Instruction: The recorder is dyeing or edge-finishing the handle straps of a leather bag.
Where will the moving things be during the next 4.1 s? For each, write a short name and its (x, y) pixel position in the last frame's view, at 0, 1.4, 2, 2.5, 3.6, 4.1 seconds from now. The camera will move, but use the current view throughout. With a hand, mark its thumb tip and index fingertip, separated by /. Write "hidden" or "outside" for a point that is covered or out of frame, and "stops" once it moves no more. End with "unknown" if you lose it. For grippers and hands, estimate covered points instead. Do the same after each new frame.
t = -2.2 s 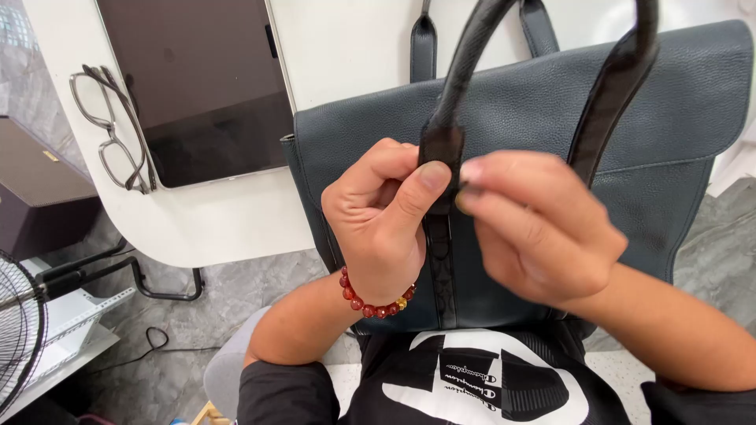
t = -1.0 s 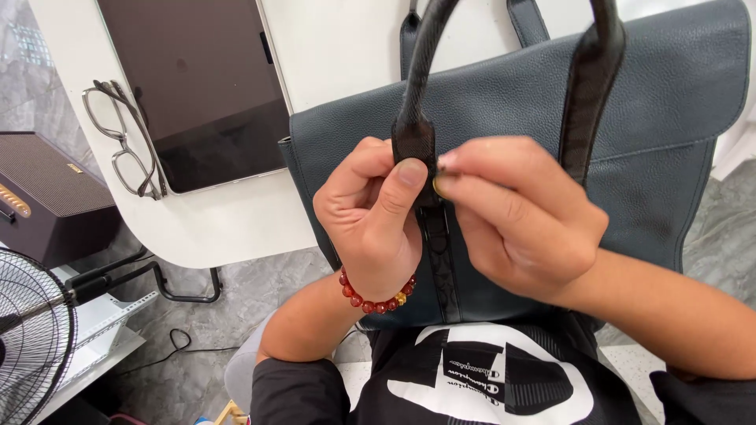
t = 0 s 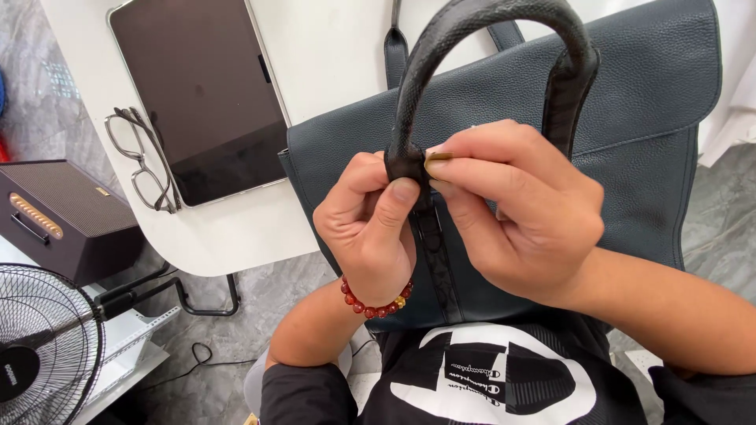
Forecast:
dark blue leather bag with black handles: (502, 163) (527, 153) (520, 150) (516, 155) (486, 162) (477, 163)
small black and yellow sandpaper piece: (437, 159) (419, 204) (421, 199) (422, 204) (431, 172) (432, 186)
left hand: (408, 183)/(407, 172) (385, 187)/(407, 193) (387, 186)/(405, 187) (388, 183)/(408, 188) (408, 186)/(401, 189) (408, 184)/(402, 186)
right hand: (441, 169)/(444, 161) (436, 236)/(423, 195) (430, 214)/(424, 188) (439, 222)/(424, 202) (433, 163)/(430, 165) (439, 180)/(433, 182)

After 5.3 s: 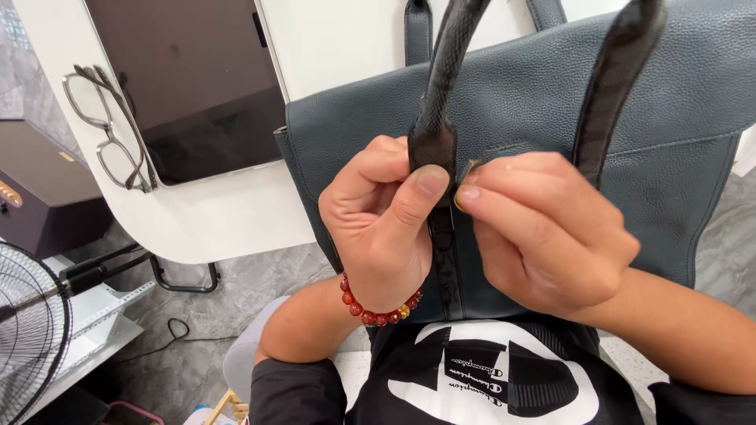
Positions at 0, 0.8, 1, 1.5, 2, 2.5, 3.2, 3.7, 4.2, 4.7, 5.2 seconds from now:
dark blue leather bag with black handles: (514, 153) (528, 148) (524, 145) (522, 146) (524, 147) (521, 150) (524, 145) (533, 139) stops
small black and yellow sandpaper piece: (467, 181) (469, 168) (504, 166) (479, 178) (511, 185) (743, 177) (570, 151) (495, 175) (509, 212) (511, 178) (508, 172)
left hand: (434, 177)/(429, 184) (426, 175)/(429, 177) (424, 183)/(425, 181) (451, 206)/(438, 201) (448, 204)/(442, 200) (418, 171)/(417, 176) (407, 106)/(430, 104) (410, 113)/(433, 110) (435, 156)/(439, 153) (437, 168)/(442, 162) (435, 171)/(446, 166)
right hand: (472, 182)/(471, 180) (477, 180)/(478, 174) (511, 172)/(537, 134) (479, 195)/(487, 178) (487, 186)/(496, 176) (643, 192)/(618, 201) (576, 156)/(592, 128) (493, 151)/(485, 128) (478, 170)/(477, 169) (478, 177)/(488, 175) (483, 190)/(489, 188)

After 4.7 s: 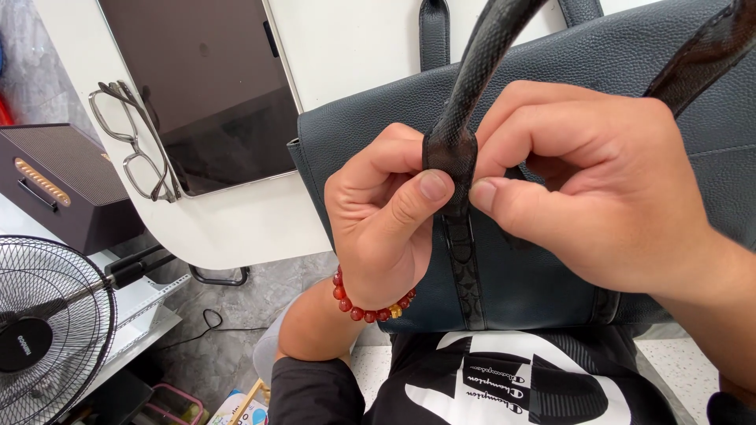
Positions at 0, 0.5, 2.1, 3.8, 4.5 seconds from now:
dark blue leather bag with black handles: (536, 158) (538, 158) (539, 163) (514, 190) (497, 180)
small black and yellow sandpaper piece: (517, 195) (514, 189) (518, 213) hidden (473, 164)
left hand: (439, 184)/(444, 177) (437, 187)/(448, 181) (420, 174)/(435, 176) (462, 157)/(437, 135) (438, 177)/(434, 165)
right hand: (482, 192)/(493, 191) (488, 206)/(493, 205) (487, 222)/(492, 223) unknown

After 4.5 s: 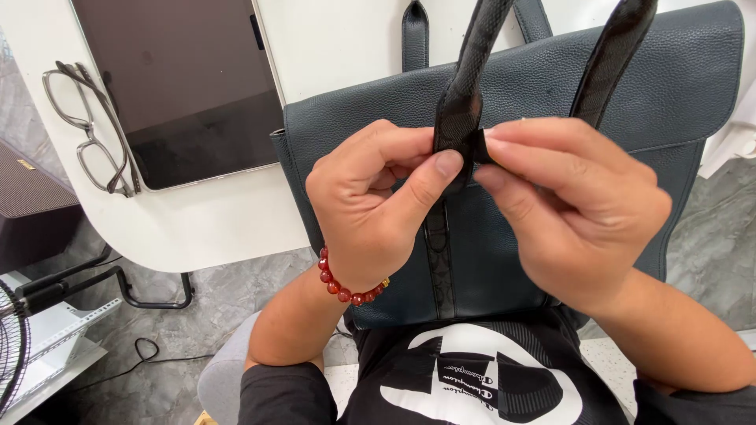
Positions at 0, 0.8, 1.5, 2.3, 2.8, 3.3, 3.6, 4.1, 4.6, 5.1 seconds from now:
dark blue leather bag with black handles: (502, 161) (500, 152) (518, 148) (516, 149) (524, 147) (522, 142) (516, 146) (512, 143) (509, 143) (513, 148)
small black and yellow sandpaper piece: (480, 148) (482, 155) (467, 194) (472, 202) (467, 202) (494, 176) (492, 189) (489, 203) (482, 211) (487, 177)
left hand: (448, 159)/(444, 148) (447, 170)/(440, 168) (432, 184)/(422, 183) (436, 184)/(427, 186) (427, 181)/(422, 186) (439, 193)/(429, 188) (450, 194)/(432, 180) (456, 181)/(440, 165) (459, 186)/(442, 169) (439, 178)/(423, 167)
right hand: (485, 164)/(498, 146) (484, 167)/(496, 152) (479, 197)/(488, 183) (468, 194)/(483, 179) (470, 200)/(480, 187) (498, 185)/(504, 164) (496, 198)/(498, 187) (493, 188)/(501, 177) (485, 189)/(488, 176) (494, 176)/(500, 164)

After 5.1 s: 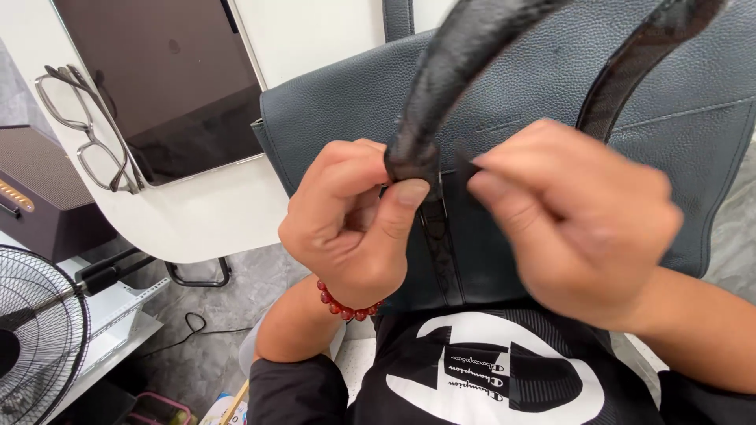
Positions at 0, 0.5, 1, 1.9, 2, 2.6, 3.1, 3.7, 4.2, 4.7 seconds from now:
small black and yellow sandpaper piece: (469, 175) (440, 205) (427, 184) (432, 171) (433, 160) (427, 176) (451, 155) (427, 197) (428, 190) (428, 181)
left hand: (416, 178)/(396, 168) (393, 173)/(395, 156) (389, 178)/(393, 169) (394, 174)/(396, 163) (394, 175)/(396, 164) (391, 171)/(395, 164) (388, 177)/(392, 165) (393, 181)/(398, 172) (392, 178)/(400, 169) (387, 186)/(398, 175)
right hand: (478, 174)/(483, 160) (448, 190)/(451, 177) (445, 181)/(437, 174) (442, 176)/(437, 171) (448, 174)/(438, 168) (443, 187)/(434, 176) (467, 148)/(458, 143) (447, 198)/(437, 188) (451, 194)/(437, 186) (448, 186)/(439, 178)

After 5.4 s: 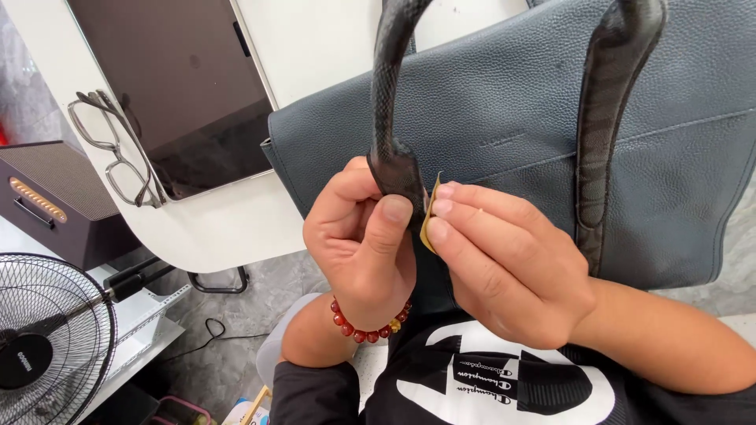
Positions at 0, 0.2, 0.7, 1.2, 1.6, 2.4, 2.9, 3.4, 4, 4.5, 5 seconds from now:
dark blue leather bag with black handles: (508, 149) (508, 144) (505, 147) (486, 149) (473, 147) (487, 143) (493, 145) (485, 156) (487, 163) (496, 163) (488, 170)
small black and yellow sandpaper piece: (429, 216) (426, 200) (434, 198) (482, 185) (474, 250) (484, 212) (464, 184) (447, 230) (441, 224) (447, 201) (461, 192)
left hand: (397, 203)/(401, 192) (396, 205)/(401, 196) (396, 203)/(400, 196) (419, 214)/(398, 205) (424, 221)/(399, 204) (409, 223)/(408, 202) (378, 203)/(395, 189) (410, 199)/(396, 192) (411, 204)/(393, 193) (414, 206)/(399, 200) (412, 200)/(392, 187)
right hand: (449, 216)/(442, 209) (448, 209)/(441, 199) (446, 205)/(443, 199) (496, 198)/(486, 186) (475, 224)/(481, 205) (452, 229)/(441, 205) (465, 205)/(474, 154) (453, 207)/(449, 196) (456, 213)/(450, 200) (450, 200)/(453, 187) (468, 197)/(478, 180)

